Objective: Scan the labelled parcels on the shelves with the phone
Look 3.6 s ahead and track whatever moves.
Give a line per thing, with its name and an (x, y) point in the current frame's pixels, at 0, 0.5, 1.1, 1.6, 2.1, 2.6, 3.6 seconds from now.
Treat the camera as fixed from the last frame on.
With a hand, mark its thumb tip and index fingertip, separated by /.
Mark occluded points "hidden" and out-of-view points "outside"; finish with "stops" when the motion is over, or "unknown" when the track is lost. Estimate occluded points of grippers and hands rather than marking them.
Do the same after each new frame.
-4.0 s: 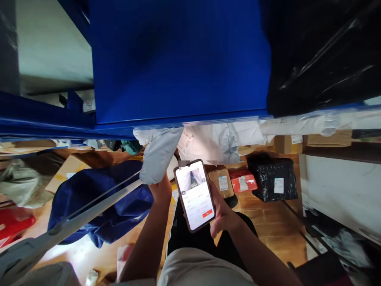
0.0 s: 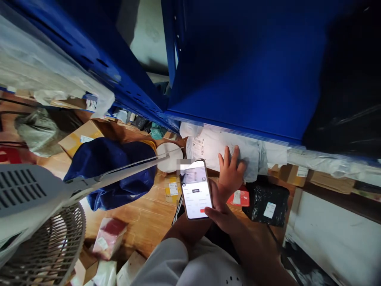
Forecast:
smartphone: (195, 190) (186, 187) (190, 185) (189, 185) (190, 184) (193, 184) (182, 191)
right hand: (205, 212)/(203, 175) (193, 202)/(195, 171) (185, 212)/(197, 170) (185, 213)/(197, 170) (186, 212)/(199, 168) (191, 215)/(200, 170) (185, 215)/(186, 176)

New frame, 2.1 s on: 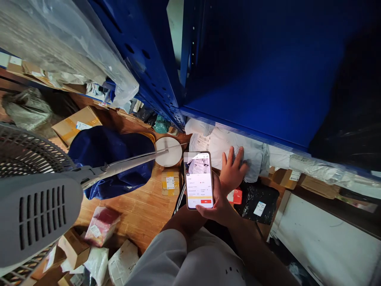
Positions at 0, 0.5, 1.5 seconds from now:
smartphone: (198, 180) (202, 181) (191, 186)
right hand: (195, 206)/(208, 166) (201, 210)/(209, 167) (195, 209)/(194, 172)

